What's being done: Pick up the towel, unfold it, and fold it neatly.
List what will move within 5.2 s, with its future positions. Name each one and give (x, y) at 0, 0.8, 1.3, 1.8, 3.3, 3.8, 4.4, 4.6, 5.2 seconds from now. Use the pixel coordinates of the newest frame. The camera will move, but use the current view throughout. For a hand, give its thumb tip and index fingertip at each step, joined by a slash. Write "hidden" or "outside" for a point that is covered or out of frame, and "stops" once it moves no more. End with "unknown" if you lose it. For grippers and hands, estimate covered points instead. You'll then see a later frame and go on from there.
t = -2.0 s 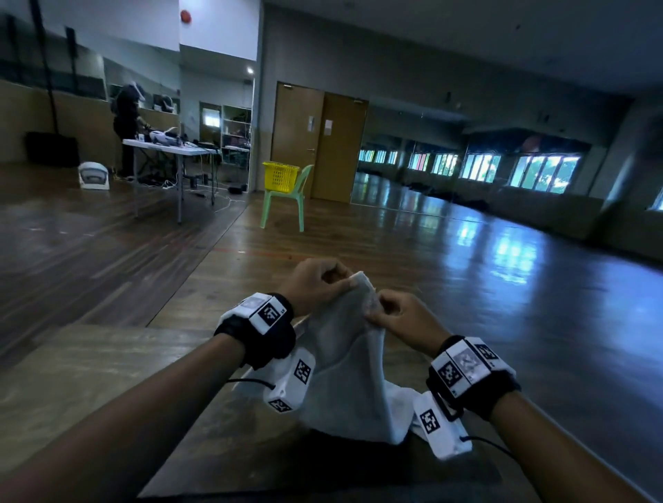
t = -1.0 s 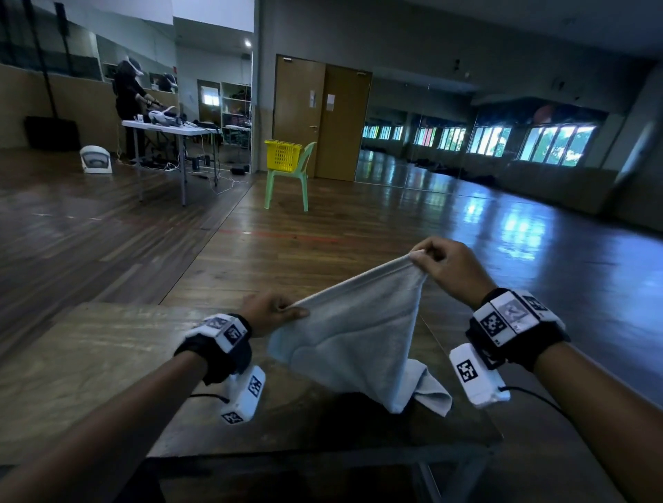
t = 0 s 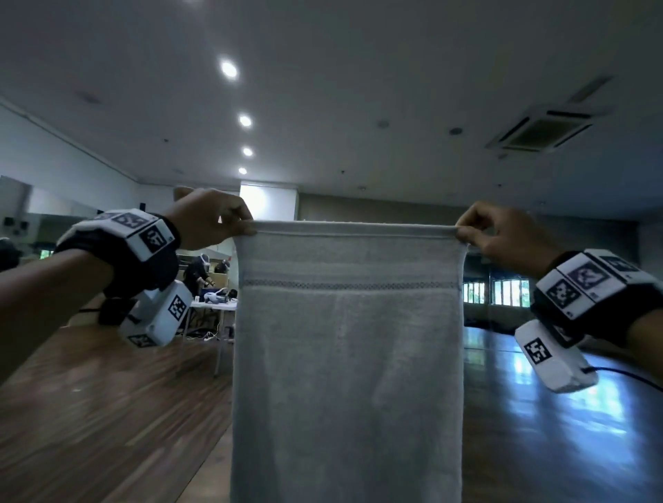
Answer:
white towel with checkered stripe: (348, 363) (322, 436) outside outside outside outside outside outside outside
left hand: (254, 229)/(248, 228) (255, 334)/(248, 334) (248, 440)/(251, 440) outside outside outside outside (245, 500)/(246, 496) outside
right hand: (452, 231)/(460, 236) (395, 331)/(399, 336) (389, 443)/(387, 442) outside outside outside outside outside outside

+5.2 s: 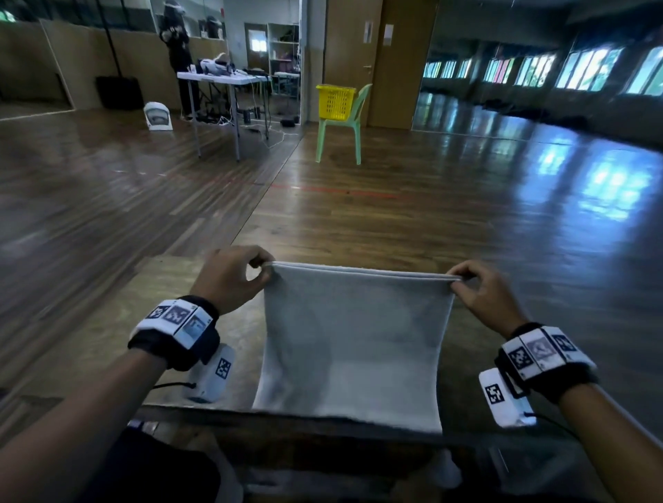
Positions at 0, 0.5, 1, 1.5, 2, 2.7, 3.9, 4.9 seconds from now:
white towel with checkered stripe: (354, 344) (348, 366) (348, 361) (347, 358) (347, 359) (346, 357) (340, 368) (337, 366)
left hand: (270, 269)/(271, 269) (266, 379)/(270, 373) (270, 378)/(271, 372) (264, 379)/(267, 374) (264, 394)/(274, 374) (257, 397)/(267, 381) (271, 324)/(271, 324) (323, 358)/(315, 330)
right hand: (453, 284)/(445, 278) (435, 389)/(427, 387) (426, 394)/(417, 388) (433, 384)/(425, 374) (433, 402)/(421, 383) (433, 404)/(423, 387) (408, 334)/(403, 337) (353, 364)/(364, 337)

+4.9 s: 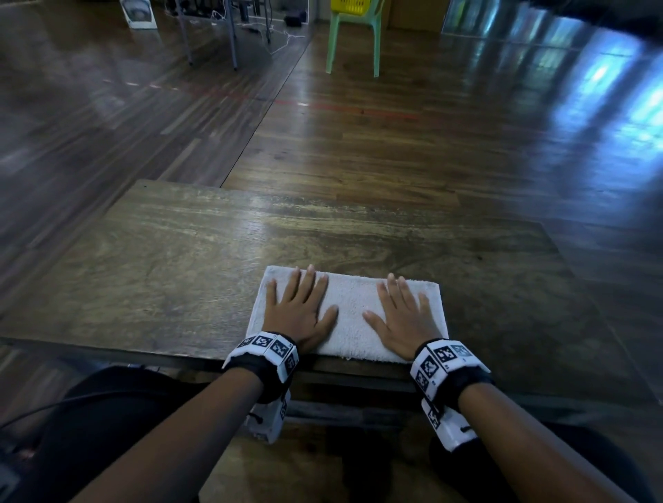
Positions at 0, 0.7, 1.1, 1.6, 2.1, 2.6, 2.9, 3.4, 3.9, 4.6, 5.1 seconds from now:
white towel with checkered stripe: (349, 314) (317, 307) (317, 309) (316, 307) (371, 314) (381, 324) (358, 321) (348, 321) (352, 329) (352, 338) (350, 336)
left hand: (334, 306)/(325, 273) (335, 327)/(339, 312) (395, 392)/(393, 369) (393, 382)/(390, 371) (431, 358)/(421, 352) (360, 323)/(351, 325) (311, 312)/(304, 317) (298, 312)/(290, 316) (291, 302)/(295, 298) (327, 291)/(329, 294) (326, 284)/(327, 284)
right hand: (368, 313)/(381, 282) (408, 300)/(404, 300) (412, 297)/(408, 294) (403, 302)/(406, 298) (455, 279)/(455, 273) (424, 269)/(415, 262) (359, 259)/(358, 263) (342, 263)/(346, 265) (357, 276)/(356, 276) (379, 299)/(378, 294) (380, 295)/(382, 294)

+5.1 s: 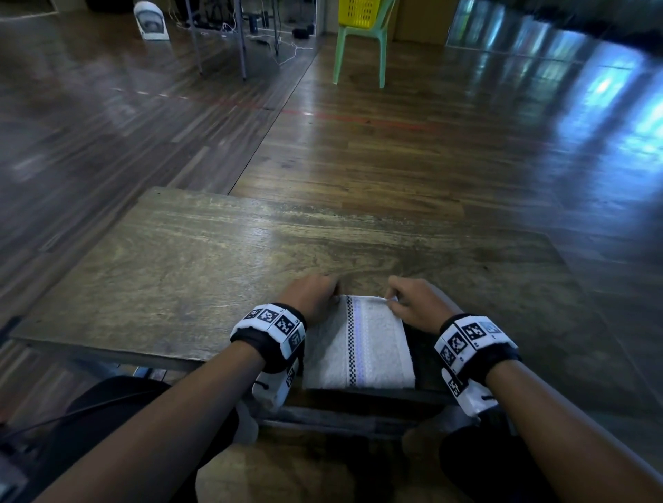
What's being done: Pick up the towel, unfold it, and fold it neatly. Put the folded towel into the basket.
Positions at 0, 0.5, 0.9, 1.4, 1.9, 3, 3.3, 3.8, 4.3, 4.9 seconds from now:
white towel with checkered stripe: (358, 343) (363, 340) (359, 339) (358, 339) (362, 338) (363, 343) (360, 341) (385, 343) (411, 341) (259, 308)
left hand: (336, 291)/(336, 292) (334, 298)/(344, 290) (353, 328)/(347, 300) (337, 315)/(332, 286) (359, 337)/(345, 302) (329, 336)/(315, 345) (332, 326)/(322, 332) (343, 330)/(342, 326) (343, 313)/(338, 314) (172, 282)/(174, 286)
right hand: (388, 303)/(391, 302) (393, 325)/(390, 319) (370, 323)/(373, 298) (378, 317)/(383, 290) (382, 317)/(386, 290) (393, 331)/(408, 347) (390, 331)/(388, 335) (432, 333)/(425, 332) (497, 319)/(476, 317) (338, 267)/(334, 284)

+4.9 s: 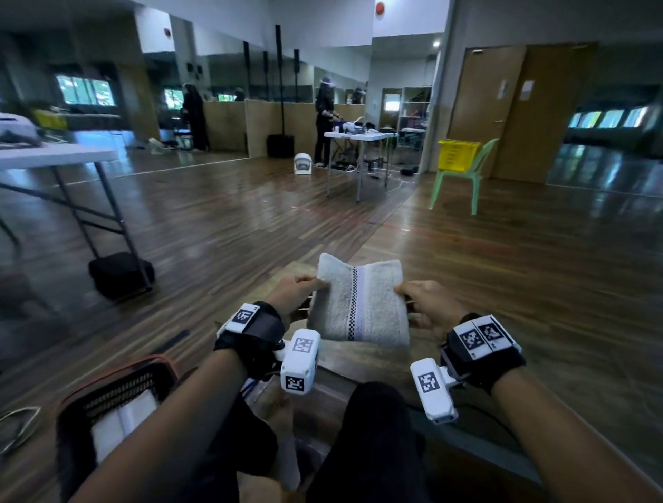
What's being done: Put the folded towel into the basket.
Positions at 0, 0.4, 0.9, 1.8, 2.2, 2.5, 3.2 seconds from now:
white towel with checkered stripe: (358, 301) (263, 300) (110, 319) (124, 419) (123, 414) (126, 421) (126, 423)
left hand: (330, 282)/(328, 285) (228, 290)/(229, 290) (51, 319)/(55, 319) (92, 430)/(92, 441) (96, 418)/(100, 424) (96, 432)/(95, 435) (113, 424)/(101, 415)
right hand: (395, 291)/(392, 295) (296, 281)/(290, 287) (148, 286)/(145, 295) (134, 392)/(138, 402) (142, 396)/(148, 403) (144, 400)/(145, 406) (134, 410)/(141, 396)

